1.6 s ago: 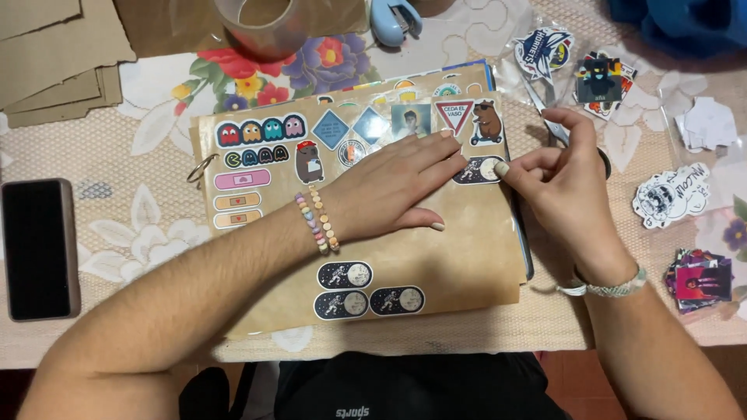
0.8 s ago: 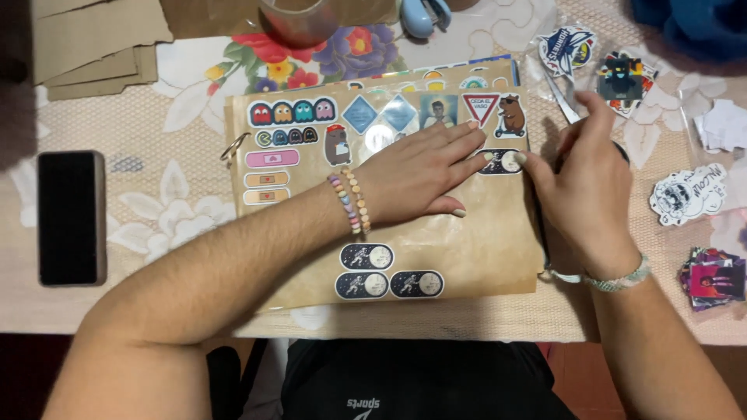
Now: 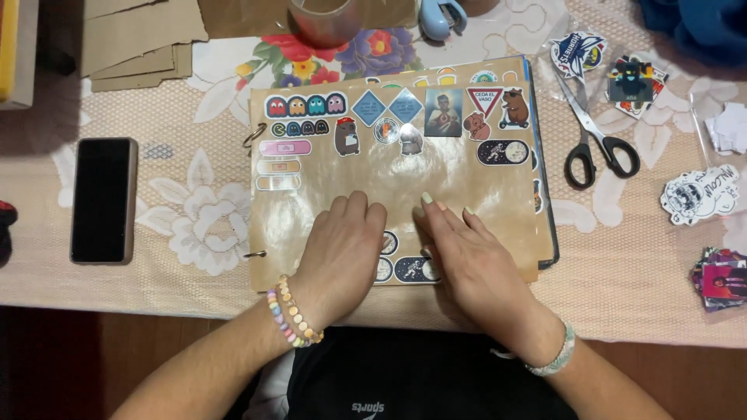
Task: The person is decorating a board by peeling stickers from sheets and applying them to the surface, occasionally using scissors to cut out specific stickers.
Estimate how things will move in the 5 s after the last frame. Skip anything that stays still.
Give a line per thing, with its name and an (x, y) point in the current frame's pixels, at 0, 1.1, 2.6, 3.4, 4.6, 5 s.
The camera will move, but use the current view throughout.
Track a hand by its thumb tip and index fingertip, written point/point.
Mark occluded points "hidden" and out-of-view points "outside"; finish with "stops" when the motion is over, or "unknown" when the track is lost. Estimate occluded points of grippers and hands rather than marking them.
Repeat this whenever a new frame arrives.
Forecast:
oval astronaut and moon sticker: (384, 243) (374, 249) (379, 235) (396, 251) (514, 158) (511, 163)
left hand: (375, 234)/(374, 231) (369, 226)/(377, 234) (374, 259)/(330, 184) (392, 256)/(391, 250) (489, 176)/(478, 152) (475, 189)/(490, 164)
right hand: (432, 250)/(428, 203) (433, 242)/(391, 199) (386, 238)/(330, 170) (425, 253)/(445, 180) (544, 155)/(580, 105) (539, 160)/(579, 105)

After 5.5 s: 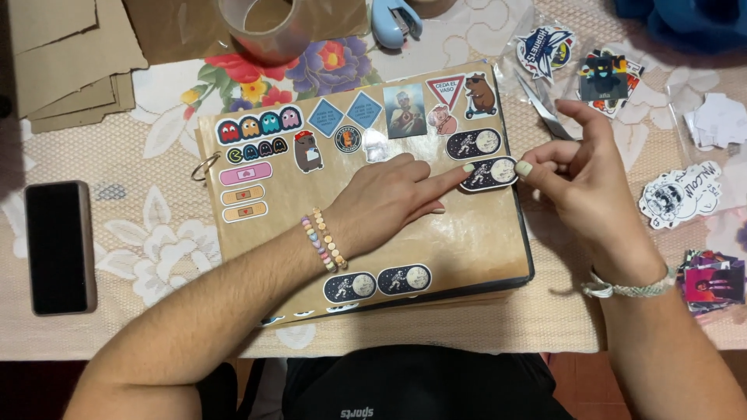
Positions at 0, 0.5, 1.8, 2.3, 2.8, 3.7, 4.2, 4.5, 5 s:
oval astronaut and moon sticker: (404, 280) (404, 280) (404, 280) (399, 280) (392, 286) (418, 162) (409, 156) stops
left hand: (443, 205)/(465, 170) (440, 207)/(460, 176) (362, 285)/(444, 231) (358, 287)/(442, 232) (359, 281)/(445, 232) (391, 146)/(378, 154) (396, 142)/(370, 155) (400, 143)/(378, 161) (388, 144)/(383, 155)
right hand: (520, 168)/(557, 108) (512, 168)/(550, 109) (412, 301)/(440, 240) (410, 284)/(420, 224) (401, 297)/(417, 253) (440, 170)/(439, 97) (439, 137)/(460, 84) (435, 138)/(456, 93) (437, 141)/(457, 95)

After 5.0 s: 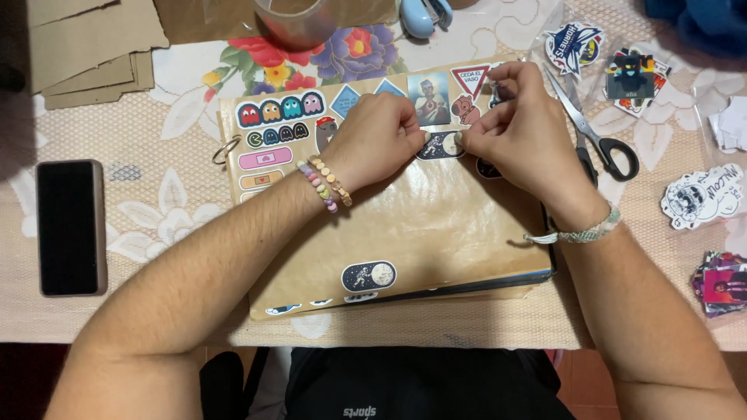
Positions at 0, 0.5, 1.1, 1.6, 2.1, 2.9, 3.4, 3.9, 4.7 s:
oval astronaut and moon sticker: (369, 276) (369, 276) (369, 276) (370, 282) (371, 288) (403, 227) (455, 190) (447, 183) (446, 179)
left hand: (415, 133)/(409, 145) (424, 141)/(409, 135) (410, 230)/(395, 223) (377, 267)/(393, 260) (374, 281)/(378, 283) (407, 226)/(423, 211) (438, 207)/(436, 184) (434, 210)/(427, 191) (433, 209)/(418, 197)
right hand: (468, 131)/(491, 85) (457, 143)/(491, 79) (586, 59)/outside (406, 229)/(392, 184) (402, 232)/(389, 180) (452, 206)/(483, 121) (482, 184)/(508, 119) (476, 179)/(500, 120) (461, 181)/(500, 107)

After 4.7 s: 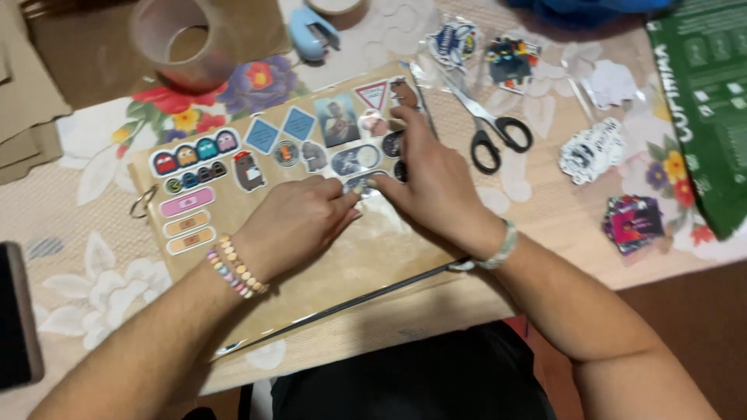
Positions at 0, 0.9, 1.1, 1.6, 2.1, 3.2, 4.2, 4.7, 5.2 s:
clear bag of white-backed blue and orange stickers: (609, 83) (609, 83) (609, 83) (609, 83) (609, 83) (680, 18) (607, 35) (541, 71) (595, 78)
left hand: (358, 213)/(346, 206) (407, 252)/(380, 244) (387, 262)/(363, 254) (368, 274)/(357, 254) (426, 68)/(427, 42) (540, 16)/(551, 50) (490, 202)/(491, 199) outside (440, 55)/(447, 10)
right hand: (378, 182)/(393, 108) (650, 215)/(726, 172) (616, 160)/(696, 104) (502, 100)/(543, 7) (710, 26)/outside (668, 32)/outside (644, 63)/(735, 5) (609, 25)/(621, 8) (531, 120)/(513, 57)

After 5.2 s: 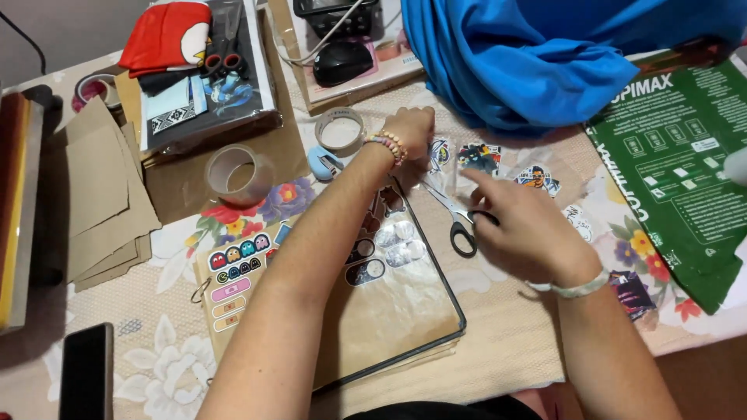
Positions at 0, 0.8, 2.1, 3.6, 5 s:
black-handled scissors: (458, 213) (465, 236) (538, 300) (524, 281) (513, 278)
clear bag of stickers with Hornets logo: (435, 155) (432, 164) (447, 187) (449, 224) (454, 231)
clear bag of stickers with dark masked figure: (479, 159) (479, 159) hidden (508, 194) (478, 215)
left hand: (428, 163)/(430, 131) (433, 148)/(421, 133) (466, 183)/(480, 166) (468, 236)/(492, 199) (458, 225)/(481, 210)
right hand: (483, 216)/(464, 172) (488, 240)/(468, 201) (524, 331)/(535, 267) (515, 316)/(529, 259) (505, 310)/(514, 258)

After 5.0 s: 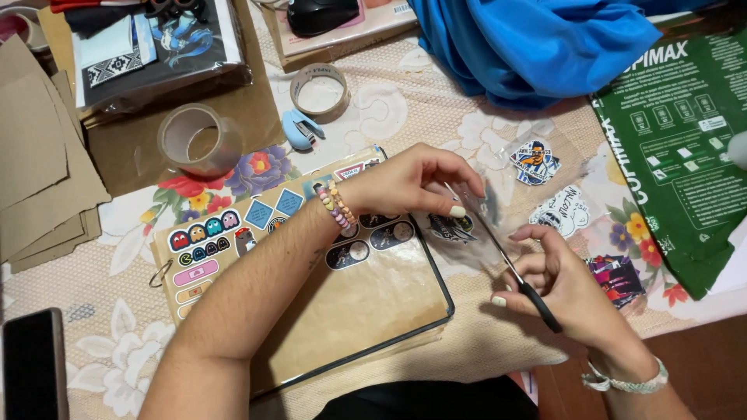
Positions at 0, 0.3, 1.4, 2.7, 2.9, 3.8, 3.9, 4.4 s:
black-handled scissors: (511, 268) (509, 266) (504, 258) (517, 248) (523, 216) (354, 382) stops
clear bag of stickers with Hornets logo: (455, 222) (453, 237) (465, 263) (447, 196) (444, 180) (258, 264) (245, 276) (268, 288)
clear bag of stickers with dark masked figure: (483, 204) hidden hidden hidden hidden (401, 201) stops
left hand: (456, 210)/(483, 195) (460, 218)/(483, 196) (475, 253)/(502, 219) (455, 181)/(484, 135) (459, 172)/(490, 88) (275, 263)/(253, 243) (264, 269)/(250, 241) (281, 271)/(272, 247)
right hand: (499, 300)/(511, 245) (495, 291)/(512, 243) (492, 287)/(513, 228) (489, 276)/(537, 221) (500, 254)/(567, 194) (267, 261)/(271, 208) (251, 268)/(240, 213) (261, 244)/(253, 187)

